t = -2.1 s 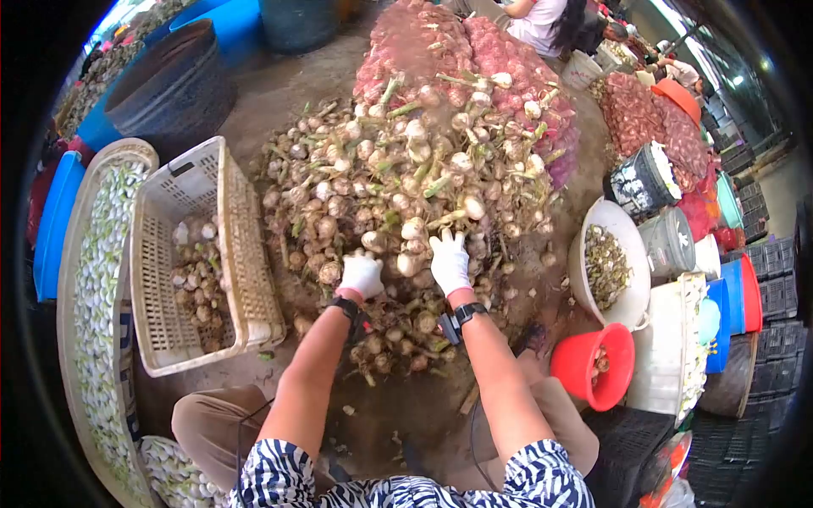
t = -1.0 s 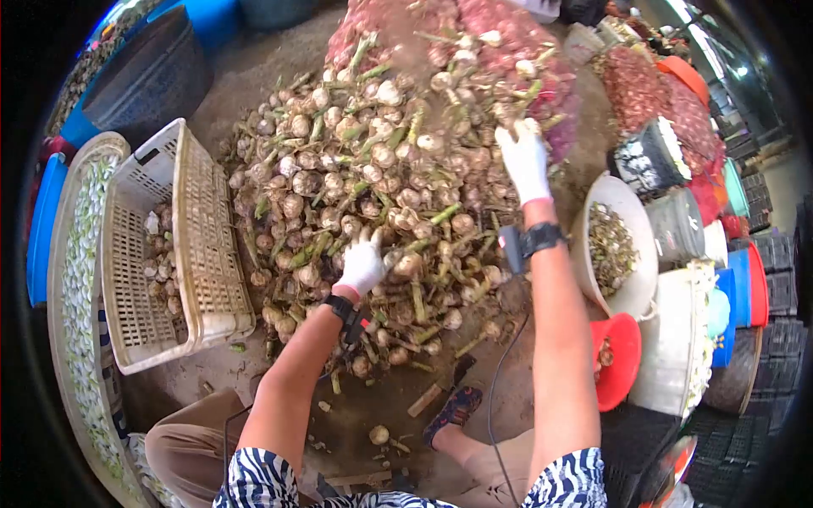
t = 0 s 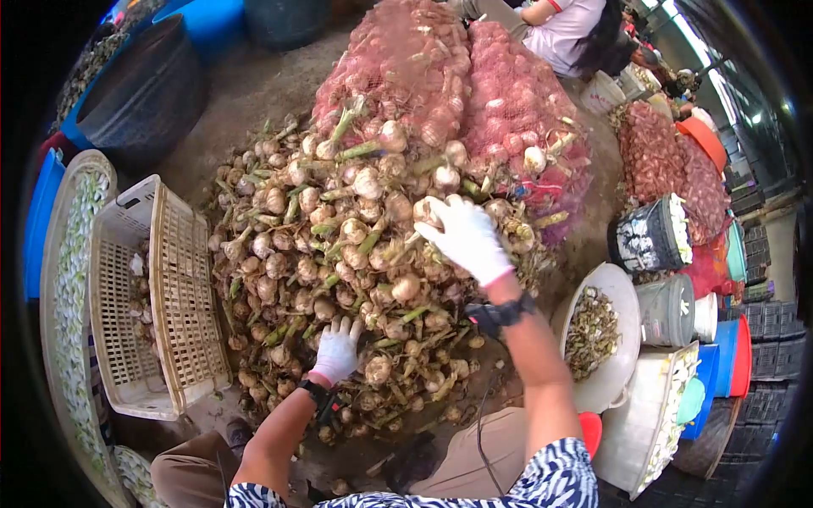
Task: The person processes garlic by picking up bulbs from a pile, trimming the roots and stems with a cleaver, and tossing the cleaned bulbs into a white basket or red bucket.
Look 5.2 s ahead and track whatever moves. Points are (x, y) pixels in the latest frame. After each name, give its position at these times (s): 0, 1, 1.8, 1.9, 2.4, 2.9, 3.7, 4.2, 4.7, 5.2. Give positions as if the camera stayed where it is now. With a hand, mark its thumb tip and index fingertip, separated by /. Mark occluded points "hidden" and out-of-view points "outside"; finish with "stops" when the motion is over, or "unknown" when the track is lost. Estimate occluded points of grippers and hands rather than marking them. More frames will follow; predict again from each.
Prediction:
wooden-handled cleaver: (399, 457) (399, 457) (399, 457) (399, 457) (399, 457) (399, 457) (399, 457) (399, 457) (387, 461) outside
bunch of garlic bulbs: hidden hidden (438, 241) (420, 257) (353, 362) hidden hidden hidden hidden hidden
garlic bulb: hidden hidden hidden hidden hidden hidden hidden (319, 465) (304, 447) (314, 500)
left hand: (361, 350)/(357, 319) (358, 359)/(351, 335) (395, 281)/(397, 238) (383, 300)/(386, 260) (303, 391)/(307, 381) (365, 409)/(361, 370) (328, 425)/(329, 403) (322, 476)/(319, 448) (305, 457)/(307, 433) outside/(317, 488)
right hand: (421, 227)/(433, 205) (392, 192)/(403, 174) (471, 222)/(484, 204) (449, 246)/(477, 219) (344, 384)/(362, 360) (466, 279)/(482, 266) (397, 367)/(382, 368) (404, 442)/(411, 439) (390, 453)/(403, 456) (371, 503)/(376, 499)

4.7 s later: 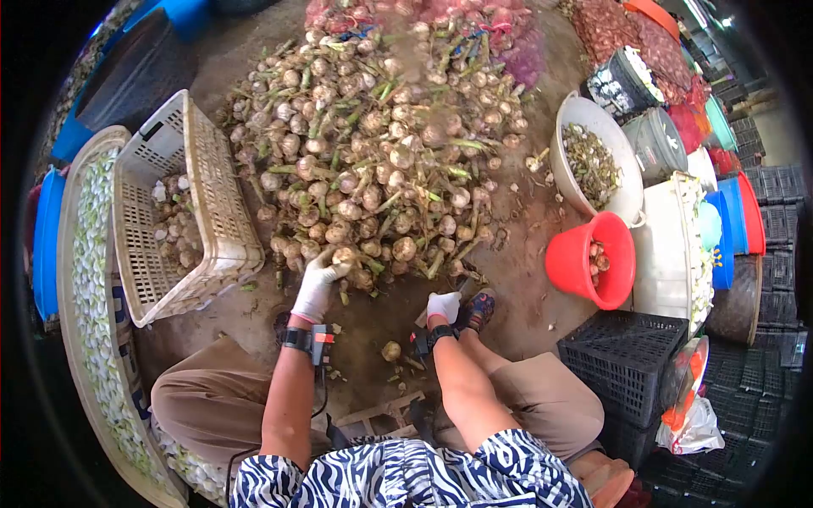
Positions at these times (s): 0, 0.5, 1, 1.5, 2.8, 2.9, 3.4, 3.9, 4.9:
wooden-handled cleaver: (434, 306) (434, 316) (363, 361) (362, 377) (540, 286) (541, 285) (421, 318) (438, 306) (381, 365)
garlic bulb: (344, 259) (361, 283) (360, 344) (352, 388) hidden hidden hidden hidden hidden
garlic bulb: hidden hidden hidden hidden (392, 174) (397, 174) (421, 291) (398, 365) (398, 355)
left hand: (347, 264)/(345, 245) (375, 306)/(363, 270) (372, 365)/(368, 329) (364, 411)/(354, 374) (398, 177)/(385, 188) (402, 172)/(390, 184) (429, 314)/(425, 278) (412, 384)/(405, 348) (405, 376)/(397, 341)
right hand: (434, 293)/(449, 296) (427, 301)/(431, 299) (406, 396)/(408, 389) (409, 391)/(408, 383) (499, 322)/(503, 315) (506, 319)/(509, 314) (456, 345)/(464, 331) (465, 333)/(465, 325) (432, 382)/(436, 376)

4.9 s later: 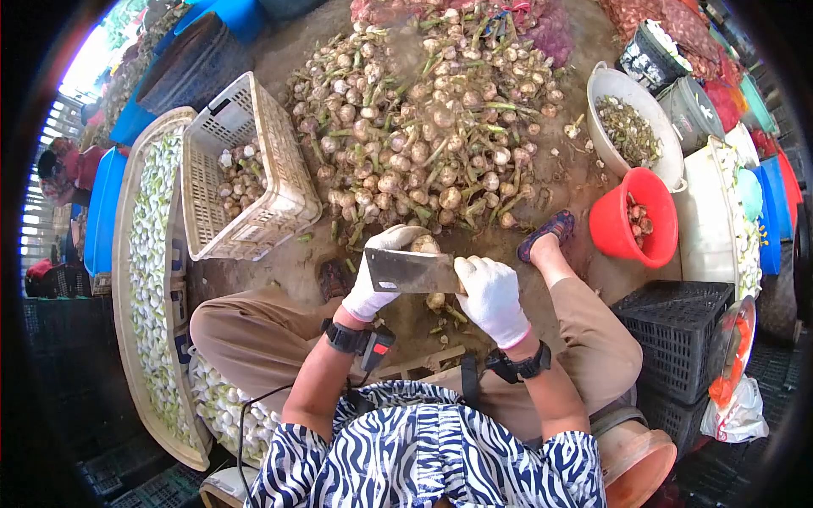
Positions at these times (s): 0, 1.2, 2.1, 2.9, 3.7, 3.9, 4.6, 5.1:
wooden-handled cleaver: (414, 272) (482, 230) (463, 234) (396, 299) (446, 242) (434, 256) (473, 220) (414, 271)
garlic bulb: (426, 246) (259, 173) hidden hidden hidden hidden hidden hidden
garlic bulb: hidden hidden (431, 233) (414, 263) (388, 255) (377, 238) hidden hidden
garlic bulb: hidden hidden hidden hidden hidden hidden (366, 190) (430, 240)
left hand: (432, 267)/(426, 233) (256, 194)/(282, 174) (443, 245)/(434, 217) (426, 280)/(416, 245) (383, 251)/(397, 241) (343, 228)/(362, 218) (379, 195)/(366, 188) (440, 254)/(434, 223)
right hand: (461, 287)/(463, 275) (476, 263)/(478, 262) (479, 258)/(483, 249) (442, 301)/(443, 293) (448, 273)/(449, 268) (444, 279)/(446, 275) (467, 256)/(469, 252) (459, 276)/(460, 267)

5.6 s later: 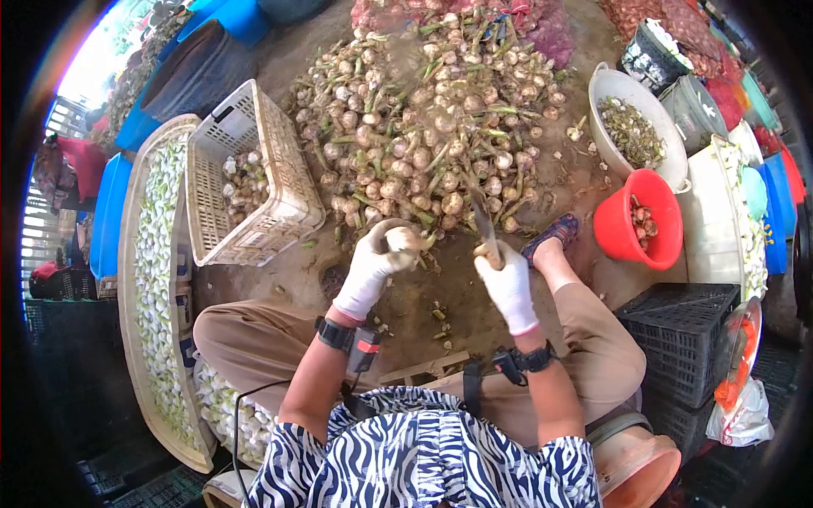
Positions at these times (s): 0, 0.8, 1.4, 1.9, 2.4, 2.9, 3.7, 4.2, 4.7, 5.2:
wooden-handled cleaver: (484, 225) (476, 226) (484, 226) (522, 214) (413, 294) (418, 296) (405, 293) (443, 241) (455, 244) (460, 240)
garlic bulb: hidden hidden (412, 175) (459, 243) (423, 260) (409, 273) (409, 263) (392, 255) (221, 178) hidden
left hand: (417, 256)/(409, 228) (389, 177)/(381, 187) (429, 194)/(415, 178) (474, 275)/(462, 223) (435, 284)/(424, 244) (415, 300)/(407, 258) (418, 295)/(405, 247) (369, 245)/(390, 239) (344, 211)/(338, 211) (392, 220)/(384, 208)
right hand: (480, 256)/(482, 253) (470, 259)/(473, 256) (471, 256)/(474, 252) (482, 252)/(483, 241) (457, 300)/(456, 291) (460, 288)/(455, 269) (457, 289)/(458, 284) (451, 277)/(452, 273) (456, 276)/(459, 274) (461, 266)/(463, 263)

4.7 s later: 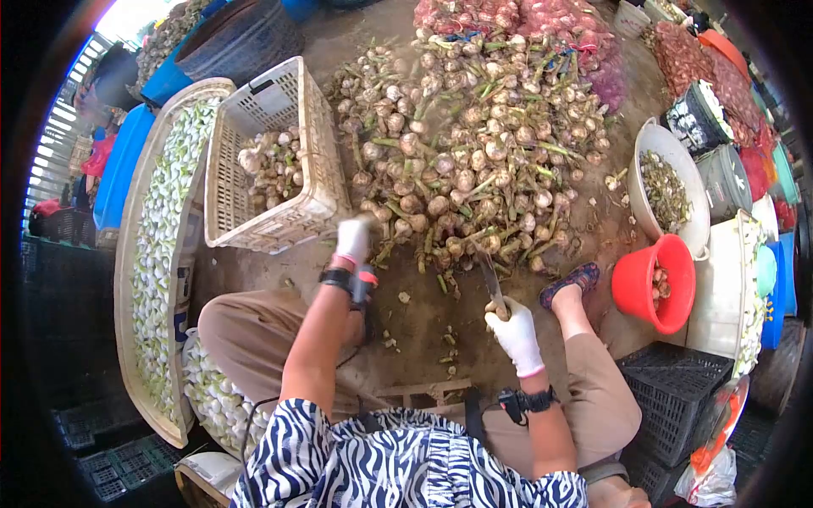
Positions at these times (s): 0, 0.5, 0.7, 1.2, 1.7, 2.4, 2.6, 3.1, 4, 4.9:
wooden-handled cleaver: (492, 283) (497, 281) (483, 281) (462, 316) (501, 283) (509, 277) (508, 276) (458, 311) (481, 288) (487, 273)
garlic bulb: hidden (420, 233) (460, 253) (475, 296) (448, 287) hidden hidden hidden hidden hidden
garlic bulb: hidden hidden hidden hidden hidden (423, 216) (439, 220) (483, 286) (438, 273) hidden
left hand: (380, 223)/(372, 221) (427, 241)/(419, 225) (468, 274)/(466, 239) (481, 319)/(479, 282) (454, 289)/(455, 266) (423, 230)/(426, 214) (441, 232)/(436, 213) (487, 303)/(488, 269) (431, 265)/(437, 248) (422, 237)/(412, 221)
right hand: (487, 316)/(489, 314) (494, 307)/(495, 303) (498, 308)/(503, 298) (501, 324)/(505, 308) (497, 316)/(497, 310) (499, 308)/(500, 305) (502, 301)/(503, 297) (494, 332)/(501, 312) (487, 313)/(488, 308) (491, 302)/(495, 296)

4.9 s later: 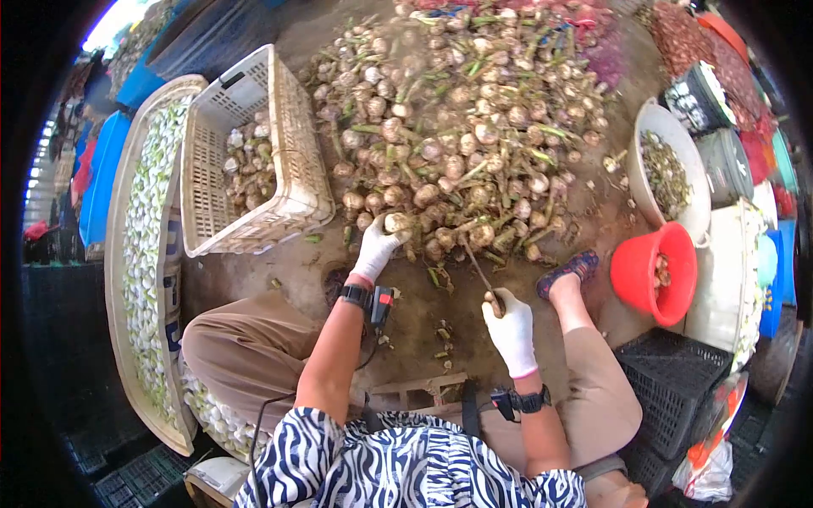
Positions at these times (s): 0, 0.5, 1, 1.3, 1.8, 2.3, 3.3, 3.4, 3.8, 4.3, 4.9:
wooden-handled cleaver: (480, 273) (451, 315) (441, 328) (502, 276) (482, 280) (524, 267) (450, 336) (450, 328) (450, 325) (498, 288) (489, 277)
garlic bulb: (398, 225) (466, 294) (459, 302) (451, 323) (433, 287) hidden hidden hidden hidden hidden hidden
garlic bulb: hidden hidden hidden hidden hidden (396, 234) (478, 299) (471, 303) (457, 316) (417, 286) hidden
left hand: (409, 233)/(398, 215) (471, 315)/(471, 280) (466, 331)/(461, 286) (457, 352)/(453, 296) (411, 276)/(432, 273) (404, 234)/(396, 235) (487, 320)/(488, 276) (483, 326)/(484, 279) (465, 351)/(467, 302) (425, 308)/(426, 264) (348, 218)/(344, 204)
right hand: (485, 305)/(489, 298) (491, 334)/(494, 319) (492, 340)/(496, 332) (517, 307)/(526, 299) (472, 316)/(471, 312) (502, 305)/(504, 300) (494, 349)/(500, 341) (494, 342)/(501, 335) (490, 335)/(493, 314) (485, 328)/(486, 320) (479, 312)/(480, 307)

